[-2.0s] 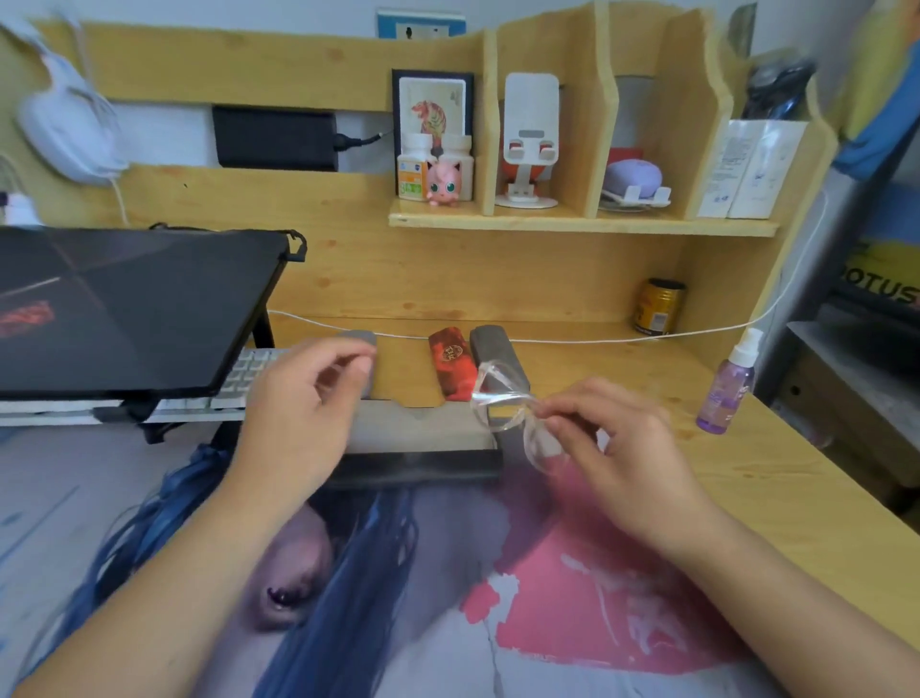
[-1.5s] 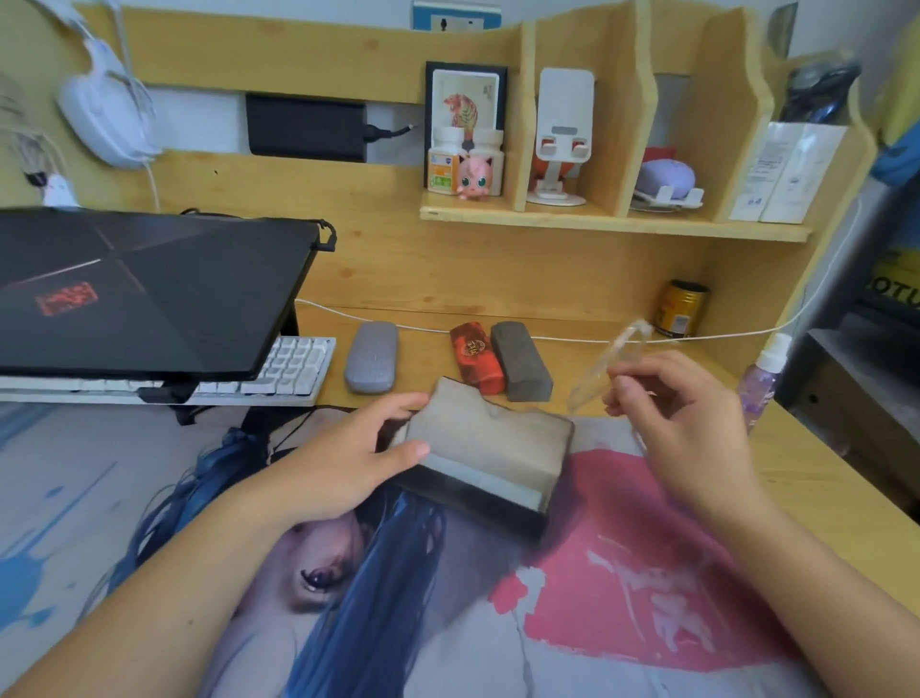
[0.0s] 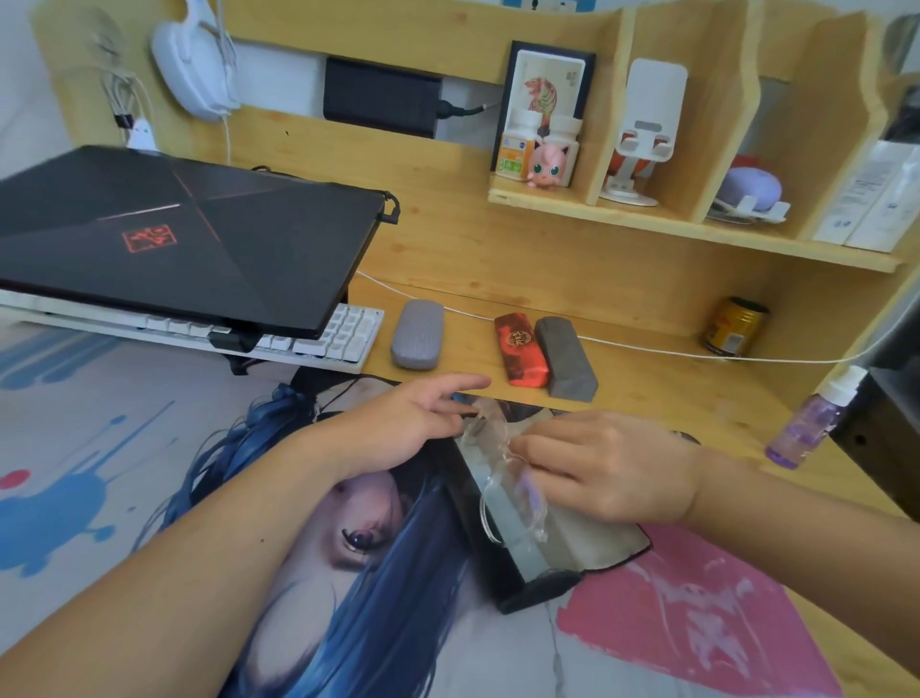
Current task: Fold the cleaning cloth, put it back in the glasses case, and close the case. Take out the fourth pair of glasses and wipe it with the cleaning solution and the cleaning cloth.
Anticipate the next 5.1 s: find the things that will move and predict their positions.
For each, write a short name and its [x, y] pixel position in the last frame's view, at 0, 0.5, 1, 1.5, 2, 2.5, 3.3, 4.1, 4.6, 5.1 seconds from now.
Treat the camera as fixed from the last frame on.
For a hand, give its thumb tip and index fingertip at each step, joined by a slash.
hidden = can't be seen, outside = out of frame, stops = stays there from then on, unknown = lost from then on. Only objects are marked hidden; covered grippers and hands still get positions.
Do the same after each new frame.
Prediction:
clear-framed glasses: [505, 475] [507, 480] [509, 484] [504, 489] [501, 499] [544, 482] hidden hidden hidden hidden
black glasses case: [529, 518] [528, 517] [529, 510] [529, 520] [525, 524] [559, 489] [548, 467] [485, 331] [494, 354] [542, 345]
blue-gray oval glasses case: [418, 334] [418, 334] [418, 334] [418, 334] [418, 334] [418, 334] [418, 334] [422, 309] [456, 329] [574, 477]
left hand: [457, 425]/[488, 380] [454, 425]/[486, 384] [454, 420]/[489, 380] [450, 418]/[485, 382] [461, 431]/[493, 382] [502, 516]/[522, 375] [490, 446]/[513, 409] [436, 341]/[425, 297] [458, 358]/[444, 293] [543, 497]/[567, 415]
right hand: [527, 456]/[543, 462] [527, 461]/[517, 456] [604, 426]/[551, 423] [488, 455]/[527, 491] [483, 466]/[519, 463] [608, 406]/[613, 443] [577, 560]/[537, 449] [500, 401]/[486, 336] [520, 338]/[515, 316] [595, 515]/[580, 427]

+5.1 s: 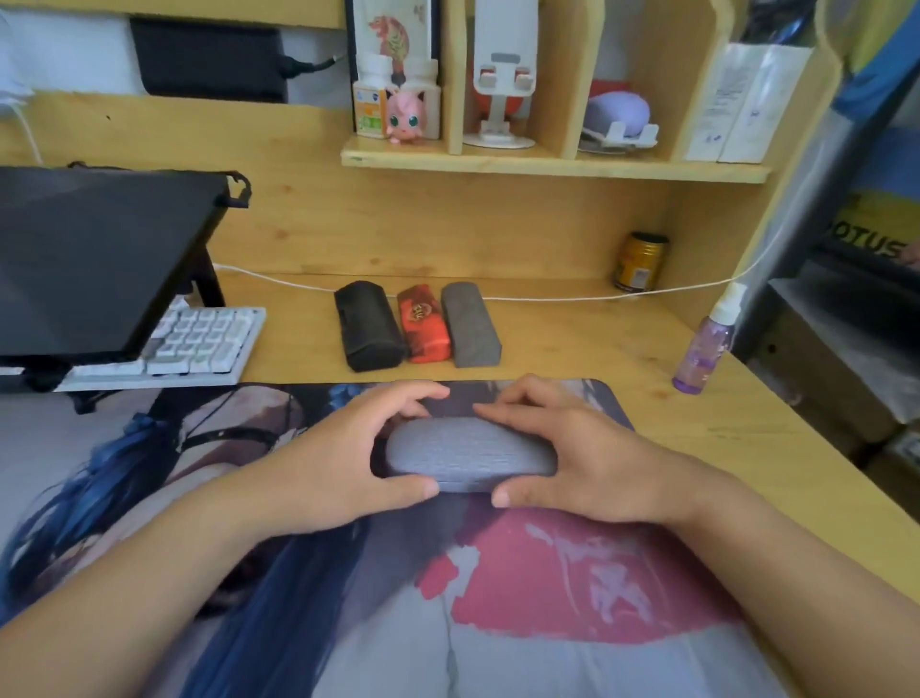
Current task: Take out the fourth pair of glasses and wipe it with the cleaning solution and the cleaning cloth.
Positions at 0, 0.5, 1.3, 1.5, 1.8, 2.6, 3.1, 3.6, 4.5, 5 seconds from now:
blue-gray oval glasses case: [470, 452] [453, 484] [469, 440] [467, 437] [470, 414] [438, 393] [433, 364] stops
dark metal-framed glasses: hidden hidden hidden [467, 440] [467, 440] [500, 380] [507, 492] [504, 486] [483, 384] [478, 508]
left hand: [437, 482]/[451, 389] [430, 461]/[453, 378] [457, 482]/[439, 378] [455, 487]/[438, 357] [465, 470]/[422, 321] [429, 436]/[373, 302] [427, 409]/[444, 417] [443, 441]/[429, 458] [418, 357]/[411, 350] [439, 404]/[504, 474]
right hand: [491, 489]/[474, 397] [486, 414]/[467, 398] [501, 454]/[487, 395] [509, 400]/[499, 410] [509, 356]/[519, 382] [521, 369]/[517, 382] [510, 478]/[520, 494] [507, 455]/[521, 471] [599, 309]/[591, 337] [540, 347]/[543, 370]

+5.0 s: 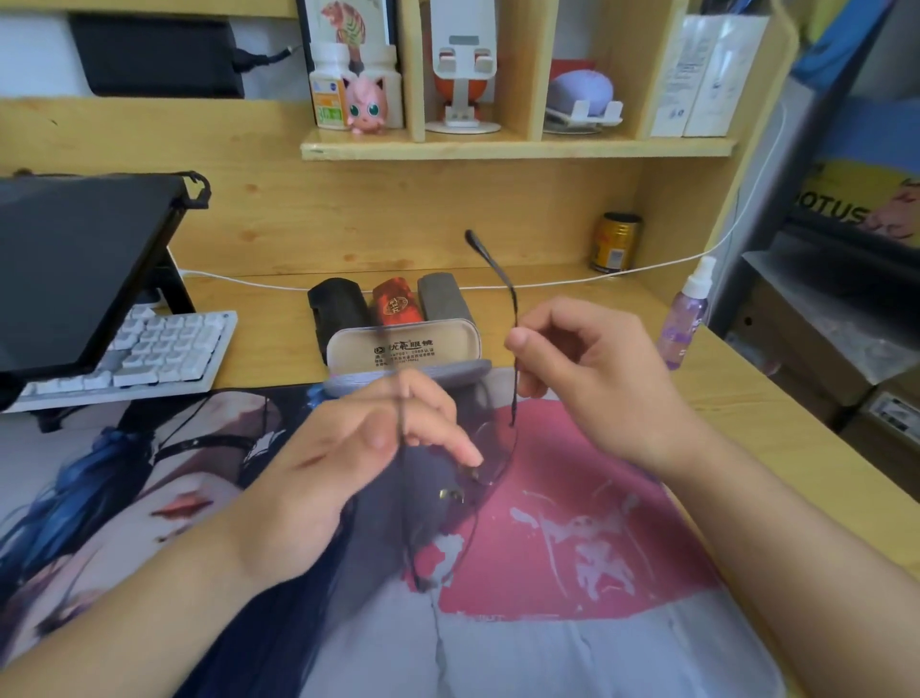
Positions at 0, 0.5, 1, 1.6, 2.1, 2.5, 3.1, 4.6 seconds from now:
dark metal-framed glasses: [457, 496] [456, 542] [484, 452] [450, 395] [347, 320] [350, 324] [379, 333] [428, 357]
purple spray bottle: [686, 318] [686, 318] [686, 318] [679, 306] [479, 418] [472, 430] [494, 416] [489, 451]
left hand: [405, 394]/[480, 460] [453, 417]/[474, 407] [408, 373]/[419, 374] [365, 345]/[375, 347] [234, 303]/[246, 305] [256, 308]/[262, 300] [281, 310]/[289, 306] [355, 334]/[358, 330]
right hand: [513, 331]/[517, 354] [485, 371]/[476, 387] [546, 296]/[523, 316] [703, 260]/[690, 261] [490, 335]/[468, 342] [484, 360]/[429, 379] [492, 313]/[458, 379] [443, 342]/[455, 440]

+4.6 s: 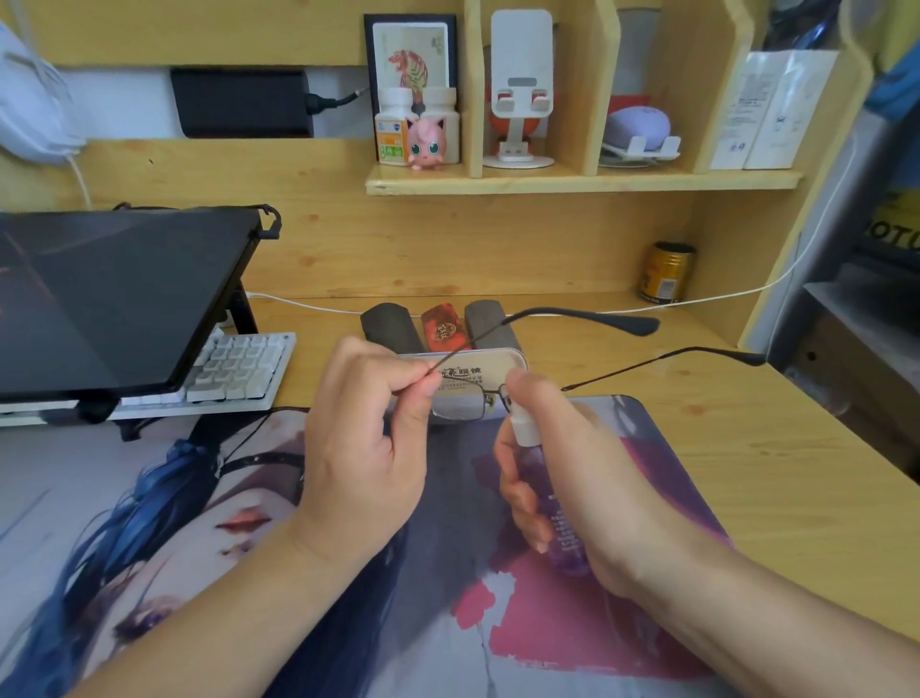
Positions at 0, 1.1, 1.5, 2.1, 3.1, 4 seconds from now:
blue-gray oval glasses case: [467, 381] [467, 381] [467, 381] [467, 381] [457, 407] [464, 406]
dark metal-framed glasses: [493, 394] [491, 356] [486, 356] [450, 413] [447, 500] [443, 492]
purple spray bottle: [546, 489] [559, 433] [589, 430] [754, 358] [745, 370] [745, 370]
left hand: [418, 366]/[422, 363] [407, 376]/[414, 373] [398, 373]/[406, 373] [371, 355]/[386, 358] [412, 412]/[416, 418] [410, 405]/[414, 412]
right hand: [503, 376]/[511, 476] [565, 354]/[547, 450] [597, 345]/[574, 432] [737, 327]/[733, 336] [506, 422]/[498, 417] [527, 408]/[521, 419]

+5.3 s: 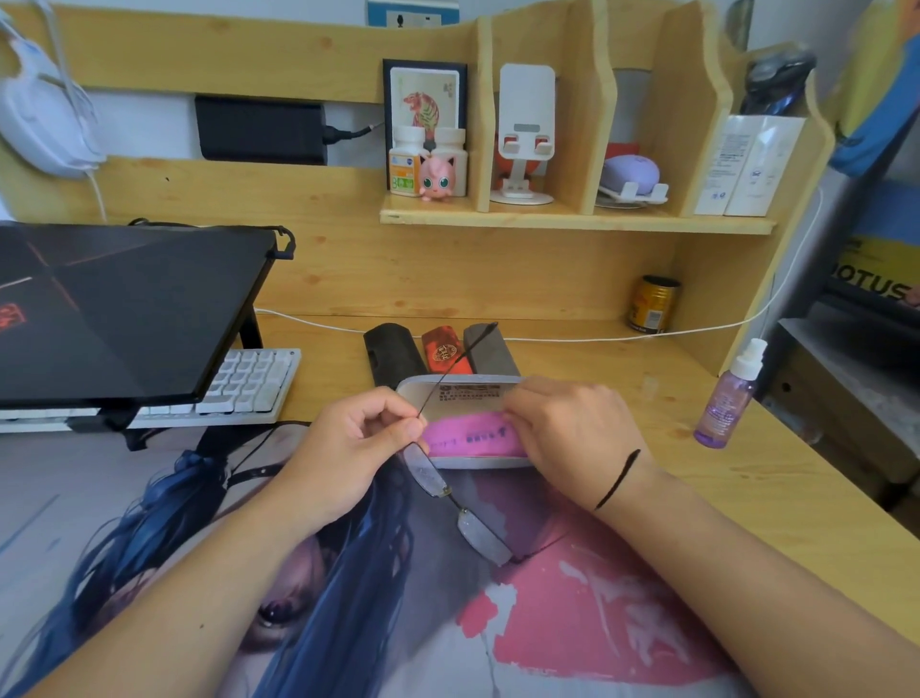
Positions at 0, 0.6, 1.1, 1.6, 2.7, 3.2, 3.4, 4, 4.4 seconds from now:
blue-gray oval glasses case: [463, 420] [480, 407] stops
dark metal-framed glasses: [454, 502] [507, 522] [496, 551] [508, 551] [495, 510] [497, 501] [500, 511] [495, 553] [489, 569]
pink cleaning cloth: [469, 435] [587, 392] [618, 526] [619, 532] [508, 445] [481, 437] [478, 458] [461, 528] [471, 537]
left hand: [419, 423]/[423, 431] [458, 426]/[463, 429] [464, 436]/[467, 442] [474, 448]/[471, 456] [447, 412]/[456, 407] [443, 407]/[454, 409] [450, 413]/[460, 410] [472, 428]/[483, 418] [478, 440]/[494, 432]
right hand: [517, 414]/[518, 421] [611, 315]/[592, 302] [627, 442]/[628, 437] [586, 464]/[603, 465] [523, 402]/[488, 394] [532, 360]/[464, 383] [482, 430]/[450, 401] [478, 529]/[442, 520] [459, 554]/[454, 542]

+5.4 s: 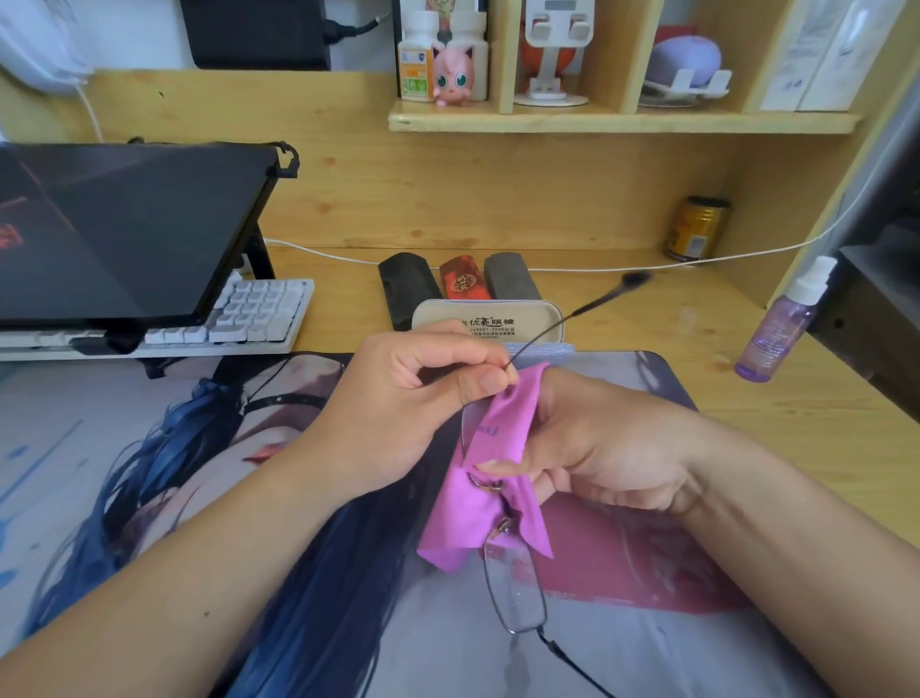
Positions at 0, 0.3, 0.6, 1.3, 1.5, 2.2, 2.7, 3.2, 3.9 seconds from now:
dark metal-framed glasses: [503, 508] [493, 502] [505, 507] [512, 423] [496, 467] [513, 465] [496, 451] [487, 489] [518, 484]
pink cleaning cloth: [486, 472] [481, 474] [488, 466] [493, 401] [500, 433] [482, 419] [490, 424] [484, 462] [469, 459]
left hand: [514, 377]/[522, 379] [500, 365]/[517, 367] [512, 368]/[523, 366] [460, 317]/[479, 302] [477, 336]/[495, 323] [493, 348]/[503, 340] [472, 327]/[487, 323] [497, 354]/[506, 353] [502, 368]/[507, 364]
right hand: [472, 480]/[458, 467] [486, 479]/[457, 466] [463, 480]/[443, 458] [484, 384]/[475, 369] [490, 453]/[465, 427] [450, 411]/[453, 396] [475, 436]/[457, 406] [474, 467]/[453, 445] [469, 459]/[454, 450]

